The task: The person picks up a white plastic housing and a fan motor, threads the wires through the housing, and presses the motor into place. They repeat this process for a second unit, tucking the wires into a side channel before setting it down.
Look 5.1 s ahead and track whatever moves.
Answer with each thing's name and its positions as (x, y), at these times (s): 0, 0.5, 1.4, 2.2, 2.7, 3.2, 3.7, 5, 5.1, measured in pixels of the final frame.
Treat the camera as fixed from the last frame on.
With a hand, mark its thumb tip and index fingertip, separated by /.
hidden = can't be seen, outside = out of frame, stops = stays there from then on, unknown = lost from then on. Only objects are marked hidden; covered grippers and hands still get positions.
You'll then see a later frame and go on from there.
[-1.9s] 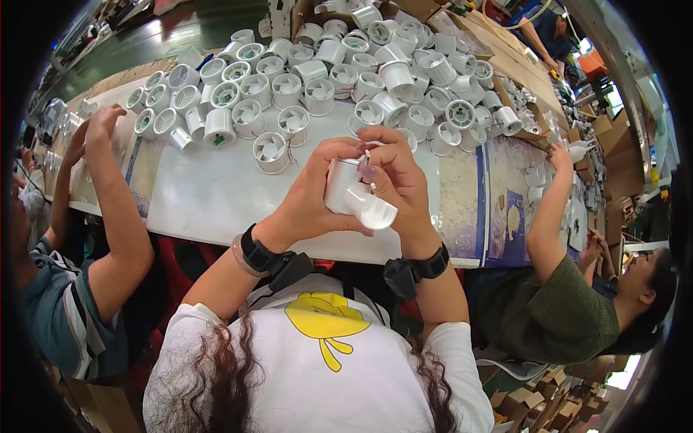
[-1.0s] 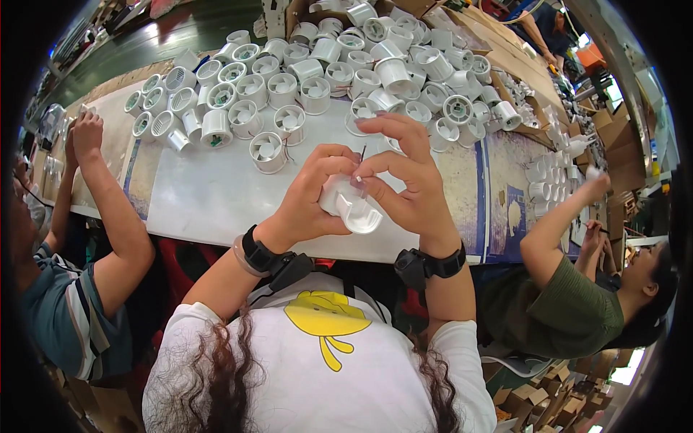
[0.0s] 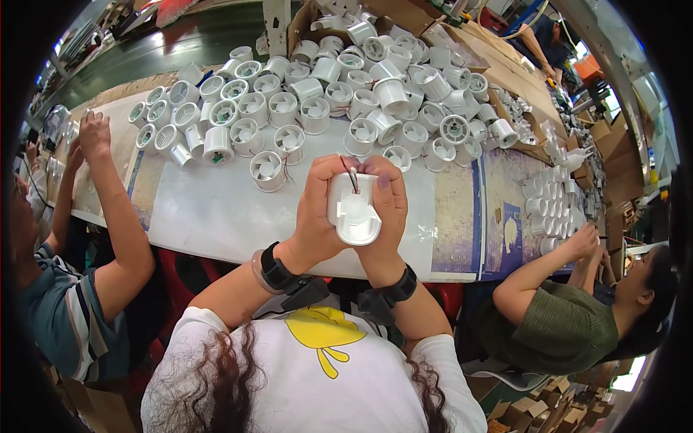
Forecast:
white fan housing with motor and wires: (353, 202) (363, 208) (364, 213) (385, 206) (387, 201) (376, 184) (366, 202) (366, 193) (357, 199)
left hand: (376, 222)/(350, 171) (380, 230)/(361, 171) (377, 239)/(365, 182) (386, 236)/(377, 179) (382, 207)/(378, 169) (367, 205)/(366, 156) (350, 193)/(354, 169) (373, 214)/(354, 144) (370, 212)/(354, 150)
right hand: (383, 179)/(363, 175) (370, 182)/(371, 180) (377, 186)/(380, 182) (415, 175)/(399, 179) (417, 164)/(400, 166) (394, 189)/(403, 148) (401, 193)/(380, 160) (425, 170)/(396, 166) (406, 179)/(380, 170)

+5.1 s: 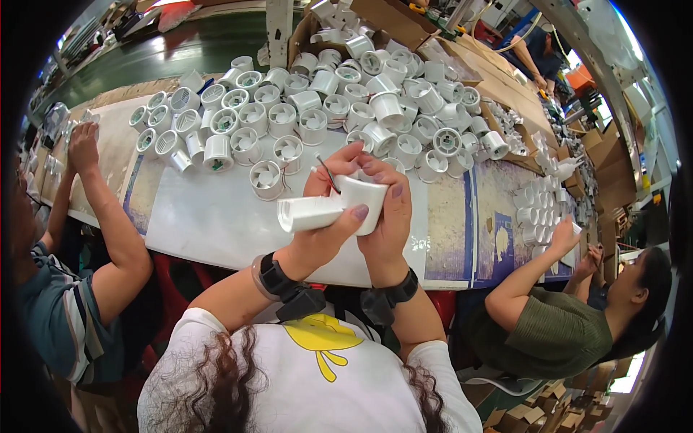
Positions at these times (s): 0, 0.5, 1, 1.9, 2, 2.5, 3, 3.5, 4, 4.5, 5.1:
white fan housing with motor and wires: (353, 206) (353, 205) (358, 199) (115, 99) (116, 111) (121, 125) stops
white fan housing with handle: (170, 146) (170, 146) (170, 146) (170, 146) (170, 146) (175, 147) (188, 189) (217, 201) (293, 203) (284, 188) (303, 192)
white fan motor with wires: (266, 179) (266, 179) (266, 179) (266, 179) (266, 179) (266, 179) (266, 179) (336, 179) (372, 212) (365, 205) (361, 208)
left hand: (364, 219)/(349, 160) (360, 209)/(348, 172) (358, 209)/(346, 150) (122, 111)/(120, 115) (122, 118)/(115, 126) (170, 109)/(140, 111) (205, 199)/(179, 168) (222, 216)/(202, 180) (288, 231)/(309, 190) (285, 204)/(286, 174) (293, 187)/(299, 177)
right hand: (399, 188)/(374, 180) (404, 180)/(375, 171) (394, 182)/(371, 166) (431, 183)/(417, 188) (419, 187)/(407, 195) (378, 196)/(367, 205) (318, 203)/(317, 189) (328, 200)/(334, 167) (373, 223)/(390, 193) (370, 228)/(371, 214) (341, 212)/(337, 206)

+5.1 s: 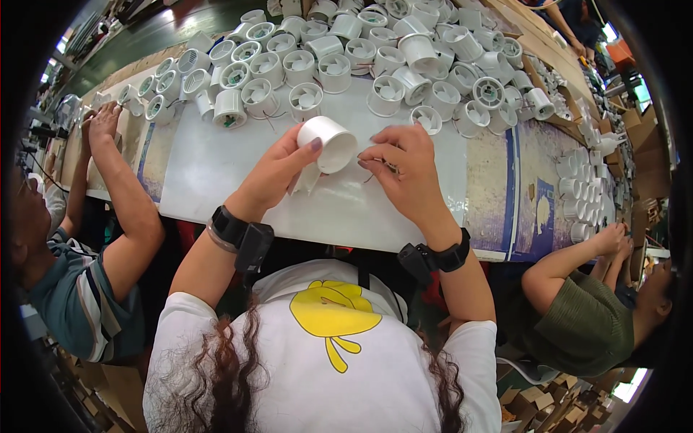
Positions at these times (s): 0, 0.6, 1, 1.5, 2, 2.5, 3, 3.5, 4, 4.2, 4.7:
white fan housing with handle: (326, 145) (346, 135) (328, 149) (336, 156) (346, 156) (363, 140) (361, 147) (351, 146) stops
white fan motor with wires: (392, 162) (372, 161) (345, 178) (342, 177) (350, 180) (359, 175) (368, 181) (368, 182) (367, 182) (375, 184) hidden
left hand: (313, 139)/(322, 129) (342, 137)/(349, 120) (322, 149)/(322, 125) (328, 150)/(335, 133) (333, 151)/(344, 130) (347, 159)/(353, 123) (351, 165)/(352, 120) (348, 162)/(349, 122) (348, 165)/(351, 128) (349, 162)/(351, 125) (344, 159)/(343, 122)
right hand: (368, 167)/(364, 160) (367, 162)/(361, 159) (352, 169)/(347, 167) (347, 174)/(343, 169) (354, 179)/(350, 170) (374, 174)/(368, 160) (374, 172)/(367, 162) (369, 175)/(363, 165) (371, 177)/(366, 167) (370, 184)/(370, 173) (374, 174)/(375, 170)

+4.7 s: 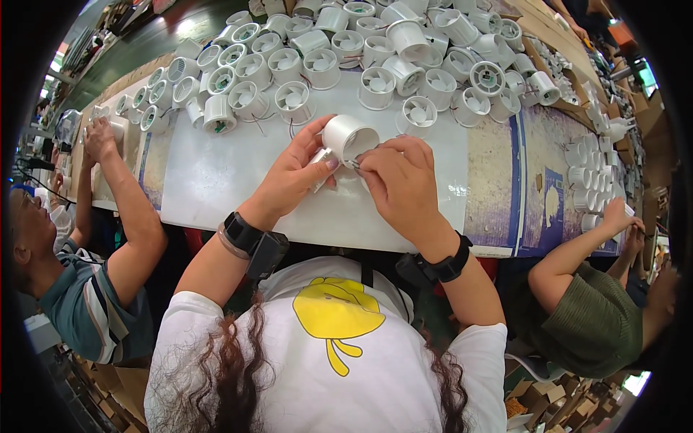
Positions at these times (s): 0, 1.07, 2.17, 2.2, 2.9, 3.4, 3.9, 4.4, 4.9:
white fan housing with handle: (349, 141) (353, 146) (365, 149) (364, 150) (354, 141) (349, 151) (340, 148) (337, 145) (340, 155)
white fan motor with wires: hidden (368, 193) (372, 198) (372, 199) (369, 181) (371, 156) (362, 143) (351, 137) (347, 146)
left hand: (335, 158)/(335, 118) (343, 165)/(348, 124) (346, 168)/(353, 128) (346, 168)/(354, 128) (334, 160)/(340, 120) (339, 164)/(342, 137) (343, 168)/(326, 147) (333, 165)/(327, 157) (330, 183)/(326, 174)
right hand: (367, 172)/(367, 169) (368, 169)/(361, 164) (375, 170)/(367, 164) (375, 170)/(367, 164) (379, 192)/(386, 155) (379, 179)/(359, 129) (365, 165)/(346, 118) (362, 164)/(329, 126) (362, 168)/(323, 139)

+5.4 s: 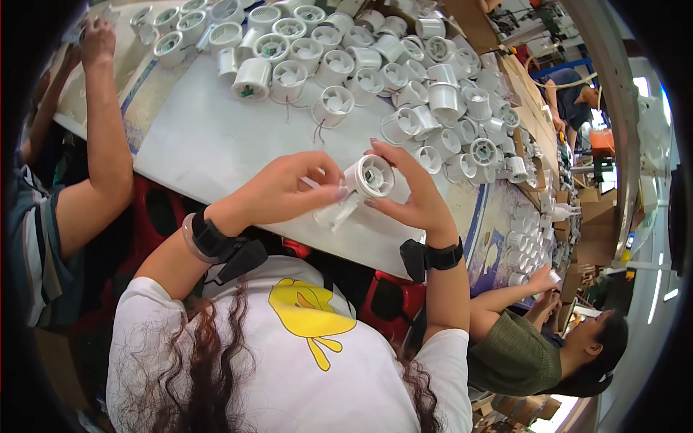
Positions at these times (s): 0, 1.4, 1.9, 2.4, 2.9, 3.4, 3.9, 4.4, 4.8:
white fan housing with handle: (365, 180) (397, 177) (379, 151) (389, 166) (380, 187) (385, 192) (379, 196) stops
white fan motor with wires: (375, 175) (405, 164) (388, 140) (396, 152) (383, 177) (387, 181) (380, 185) stops
left hand: (335, 195)/(337, 187) (400, 152)/(406, 141) (402, 152)/(390, 119) (395, 161)/(392, 131) (375, 211)/(406, 166) (377, 213)/(411, 169) (375, 210)/(412, 177) (371, 213)/(409, 171) (362, 211)/(401, 180)
right hand: (371, 203)/(370, 148) (420, 181)/(412, 148) (401, 199)/(405, 178) (420, 177)/(419, 168) (426, 178)/(429, 168) (423, 198)/(434, 180) (409, 207)/(406, 197) (407, 205)/(412, 198) (400, 198)/(396, 198)

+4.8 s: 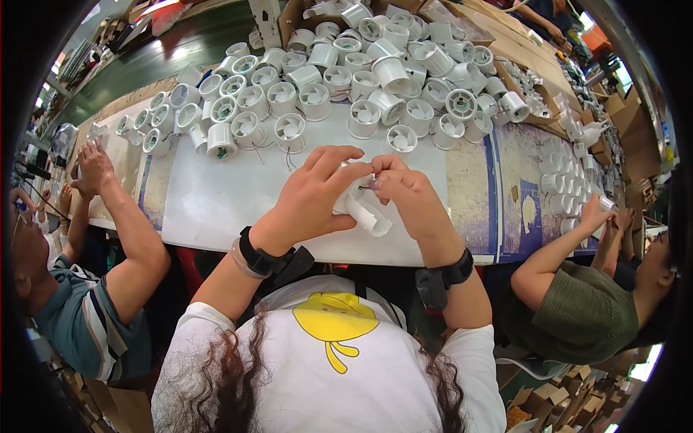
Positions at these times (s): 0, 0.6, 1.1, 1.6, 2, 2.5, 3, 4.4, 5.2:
white fan housing with handle: (356, 198) (345, 202) (347, 201) (354, 195) (352, 174) (363, 170) (383, 165) (360, 162) (378, 133)
white fan motor with wires: (354, 187) (344, 190) (346, 186) (355, 179) (356, 157) (366, 152) (381, 146) (359, 138) (385, 115)
left hand: (350, 214)/(368, 172) (351, 220)/(351, 169) (358, 227)/(358, 170) (368, 216)/(343, 134) (373, 208)/(348, 133) (387, 189)/(363, 137) (394, 177)/(371, 128) (351, 178)/(334, 117) (332, 156)/(298, 99)
right hand: (376, 189)/(372, 190) (374, 199)/(373, 209) (374, 167)/(366, 176) (362, 174)/(341, 161) (375, 158)/(358, 144) (394, 155)/(383, 141) (406, 136)/(386, 128) (387, 151)/(370, 125) (382, 138)/(397, 100)

